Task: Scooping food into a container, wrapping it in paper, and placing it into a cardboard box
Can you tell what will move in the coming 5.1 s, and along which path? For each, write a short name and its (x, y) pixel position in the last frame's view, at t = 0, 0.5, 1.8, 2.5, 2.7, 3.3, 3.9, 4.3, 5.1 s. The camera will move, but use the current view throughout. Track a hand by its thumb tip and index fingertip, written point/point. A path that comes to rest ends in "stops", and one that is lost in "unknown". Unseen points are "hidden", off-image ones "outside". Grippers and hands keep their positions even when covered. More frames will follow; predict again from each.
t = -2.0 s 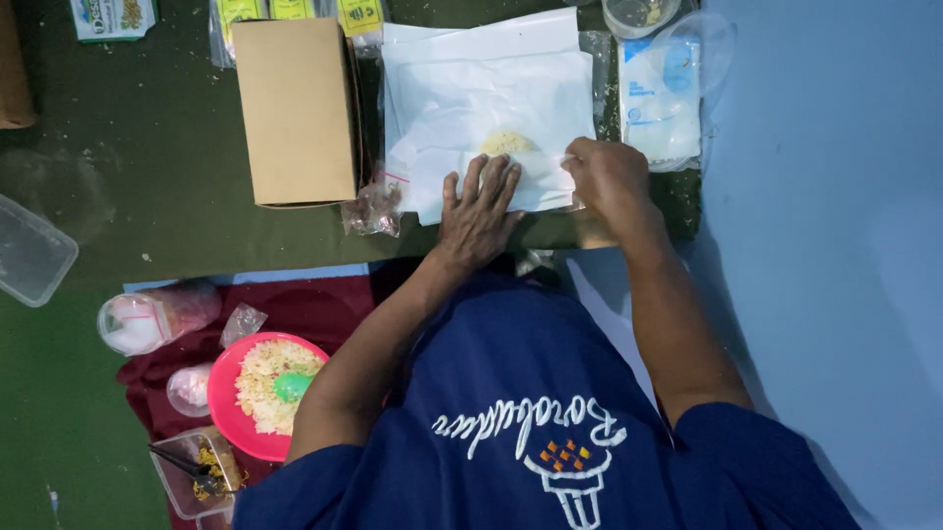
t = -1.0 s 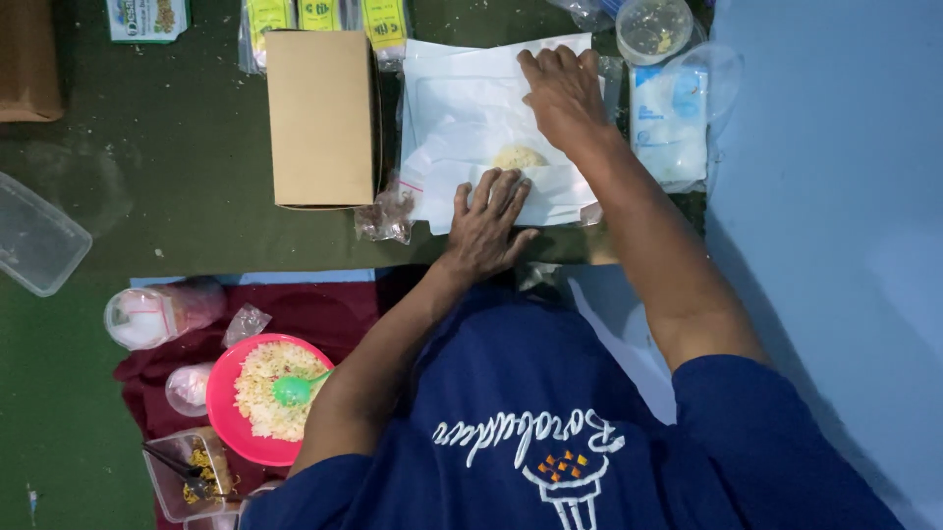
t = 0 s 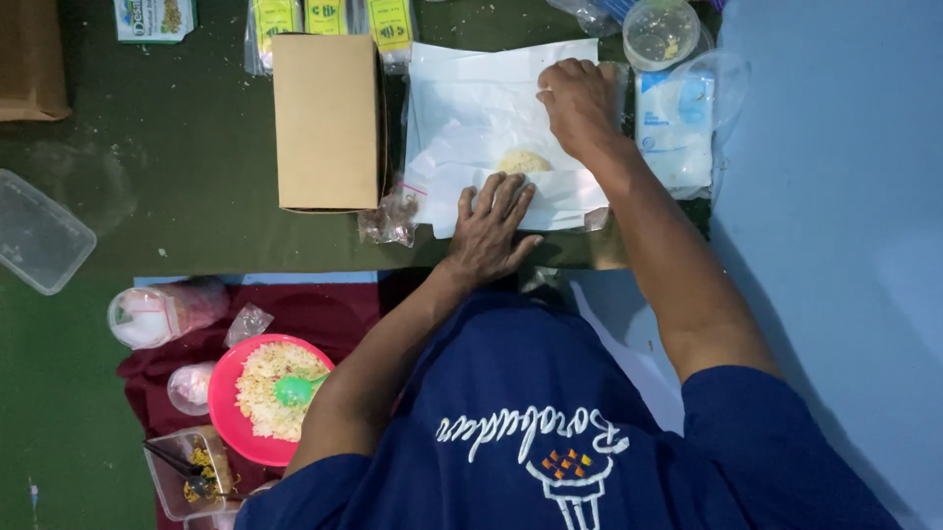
white paper wrapper with rice: (510, 149) (509, 147) (510, 179) (509, 179) (509, 179) (512, 179) (512, 176) (519, 173) (522, 174)
left hand: (542, 239)/(532, 188) (541, 239)/(530, 187) (518, 233)/(522, 213) (503, 211)/(510, 199) (510, 216)/(511, 198) (512, 214)/(480, 172) (508, 221)/(492, 193) (533, 224)/(538, 194) (534, 237)/(539, 197)
right hand: (539, 98)/(539, 80) (537, 99)/(543, 95) (542, 197)/(538, 192) (540, 205)/(539, 197) (540, 203)/(540, 199) (542, 204)/(541, 198) (546, 204)/(550, 209) (542, 205)/(551, 205) (566, 182)/(581, 147)

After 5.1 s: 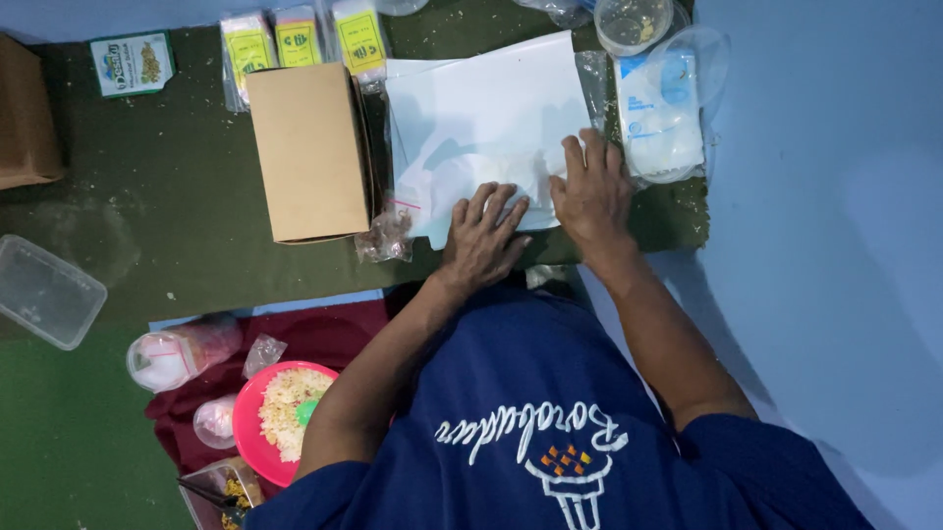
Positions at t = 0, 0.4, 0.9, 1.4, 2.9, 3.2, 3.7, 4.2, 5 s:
white paper wrapper with rice: (510, 177) (509, 176) (510, 178) (504, 179) (492, 186) (492, 186) (492, 184) (490, 186) (521, 185)
left hand: (530, 238)/(530, 199) (527, 236)/(529, 198) (527, 235)/(527, 198) (528, 236)/(523, 205) (471, 169)/(461, 138) (459, 172)/(439, 154) (457, 176)/(447, 171) (466, 187)/(453, 179) (522, 160)/(518, 167)
right hand: (555, 179)/(566, 143) (554, 173)/(566, 148) (558, 163)/(568, 147) (525, 172)/(528, 163) (501, 193)/(497, 158) (501, 196)/(498, 160) (502, 196)/(497, 159) (500, 196)/(496, 161) (508, 198)/(526, 136)

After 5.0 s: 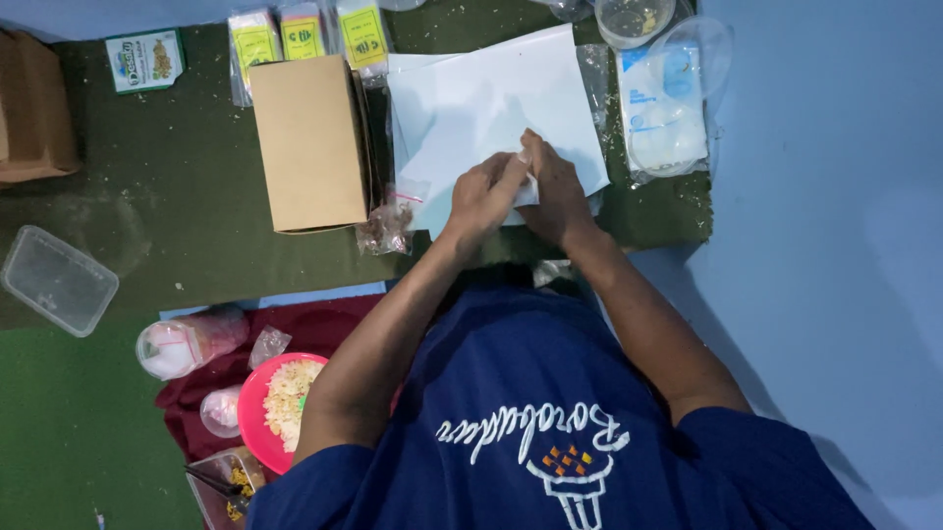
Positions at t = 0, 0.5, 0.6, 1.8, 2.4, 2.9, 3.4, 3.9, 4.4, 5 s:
white paper wrapper with rice: (523, 181) (532, 179) (530, 179) (516, 176) (514, 167) (500, 170) (495, 178) (494, 172) stops
brown cardboard box: (34, 106) (34, 106) (34, 106) (34, 106) (34, 106) (34, 106) (34, 106) (34, 106) (21, 92) (19, 94)
left hand: (523, 155)/(520, 163) (518, 171)/(515, 148) (517, 177)/(513, 146) (524, 207)/(507, 151) (515, 209)/(502, 163) (515, 239)/(506, 193) (230, 288)/(251, 259) (82, 166)/(78, 167) (53, 127)/outside outside
right hand: (511, 195)/(529, 132) (540, 173)/(571, 127) (534, 172)/(567, 128) (519, 174)/(529, 140) (509, 188)/(532, 131) (497, 201)/(510, 153) (486, 211)/(507, 156) (487, 205)/(506, 152) (497, 199)/(509, 151) (493, 201)/(509, 149)

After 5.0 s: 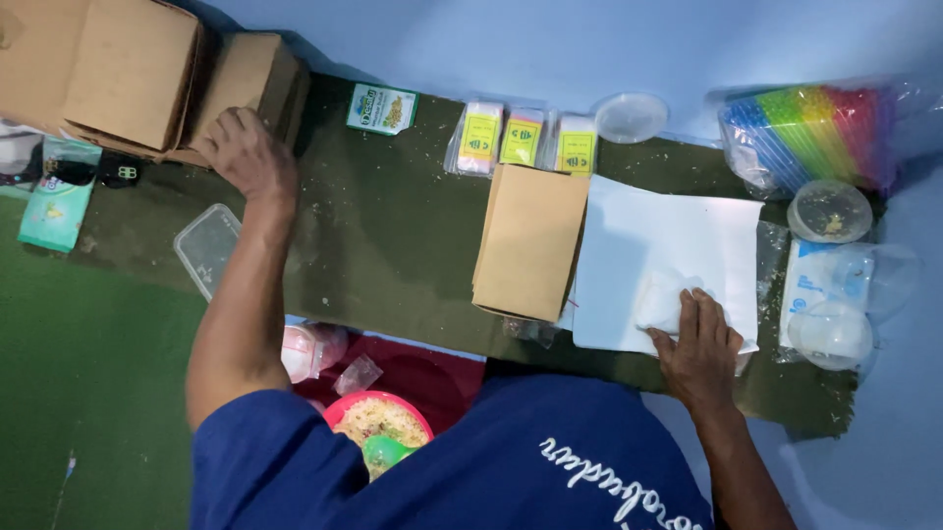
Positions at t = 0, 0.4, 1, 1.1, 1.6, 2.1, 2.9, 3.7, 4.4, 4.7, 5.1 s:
white paper wrapper with rice: (666, 303) (669, 307) (680, 306) (678, 306) (688, 305) (699, 304) (709, 297) (711, 295) (719, 299) (724, 302) (751, 280)
brown cardboard box: (248, 91) (268, 121) (324, 128) (389, 132) (745, 276) (648, 253) (643, 255) (652, 257) stops
left hand: (250, 112)/(247, 126) (292, 152)/(268, 168) (416, 240)/(385, 233) (459, 267)/(462, 257) (765, 364)/(753, 356) (680, 304)/(662, 300) (664, 333)/(662, 317) (667, 346)/(661, 341) (655, 343)/(656, 336) stops
right hand: (648, 328)/(684, 292) (648, 328)/(686, 292) (655, 329)/(686, 285) (654, 328)/(687, 283) (662, 321)/(698, 295) (667, 322)/(721, 280) (677, 310)/(728, 282) (679, 312)/(728, 280) (699, 302)/(720, 285) (704, 312)/(720, 289) (734, 280)/(764, 256)

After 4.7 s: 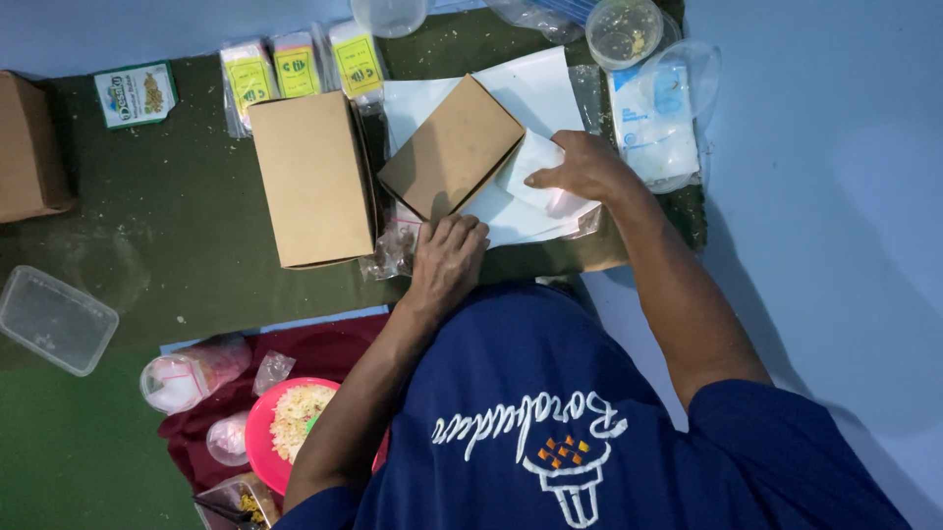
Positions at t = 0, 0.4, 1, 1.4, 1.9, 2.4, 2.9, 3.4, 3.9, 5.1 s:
white paper wrapper with rice: (541, 168) (563, 135) (554, 110) (561, 99) stops
brown cardboard box: (451, 150) (451, 150) (451, 150) (452, 144) (484, 159) (493, 165) (480, 164) (474, 156) (479, 145) (457, 154)
left hand: (485, 239)/(487, 231) (482, 238)/(483, 231) (466, 224)/(454, 204) (453, 212)/(452, 206) (469, 222)/(454, 198) (470, 224)/(453, 187) (494, 246)/(442, 180) (489, 232)/(436, 181) (467, 233)/(430, 187) (463, 197)/(443, 192)
right hand: (529, 185)/(548, 155) (552, 141)/(576, 106) (547, 140)/(554, 101) (480, 181)/(495, 203) (522, 172)/(531, 181) (538, 175)/(541, 147) (514, 182)/(543, 127) (517, 184)/(526, 141) (513, 199)/(529, 142) (505, 190)/(507, 157)

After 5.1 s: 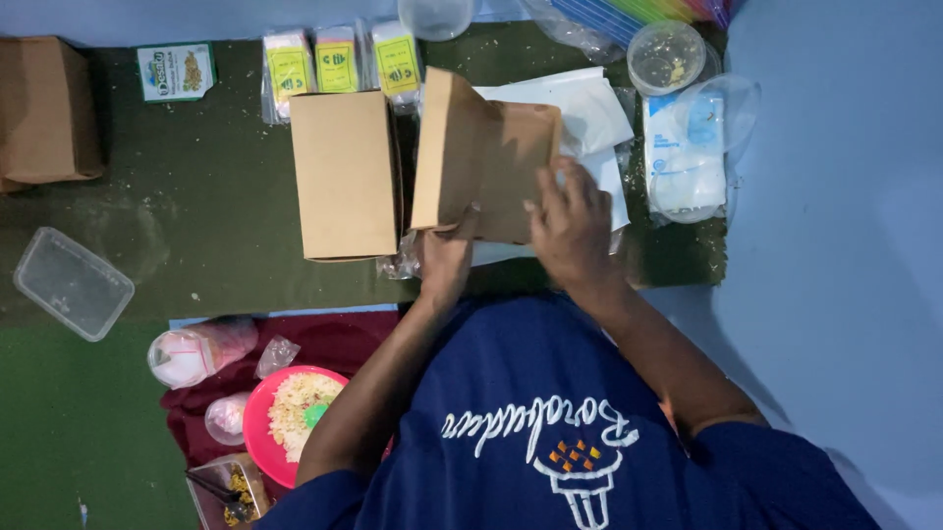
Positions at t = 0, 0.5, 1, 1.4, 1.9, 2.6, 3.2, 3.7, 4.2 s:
white paper wrapper with rice: (595, 116) (595, 116) (589, 113) (598, 124) (615, 126) (513, 152) (516, 160) (516, 148) (514, 147)
left hand: (488, 204)/(468, 197) (474, 208)/(446, 195) (466, 210)/(448, 203) (463, 208)/(439, 192) (464, 207)/(454, 210) (485, 203)/(478, 209) (489, 200)/(475, 204) (493, 208)/(466, 207) (486, 237)/(458, 225)
right hand: (532, 202)/(538, 170) (596, 138)/(591, 114) (588, 150)/(570, 94) (586, 164)/(585, 113) (590, 141)/(602, 114) (503, 151)/(532, 142) (523, 187)/(526, 157) (518, 166)/(515, 148) (515, 184)/(528, 163)

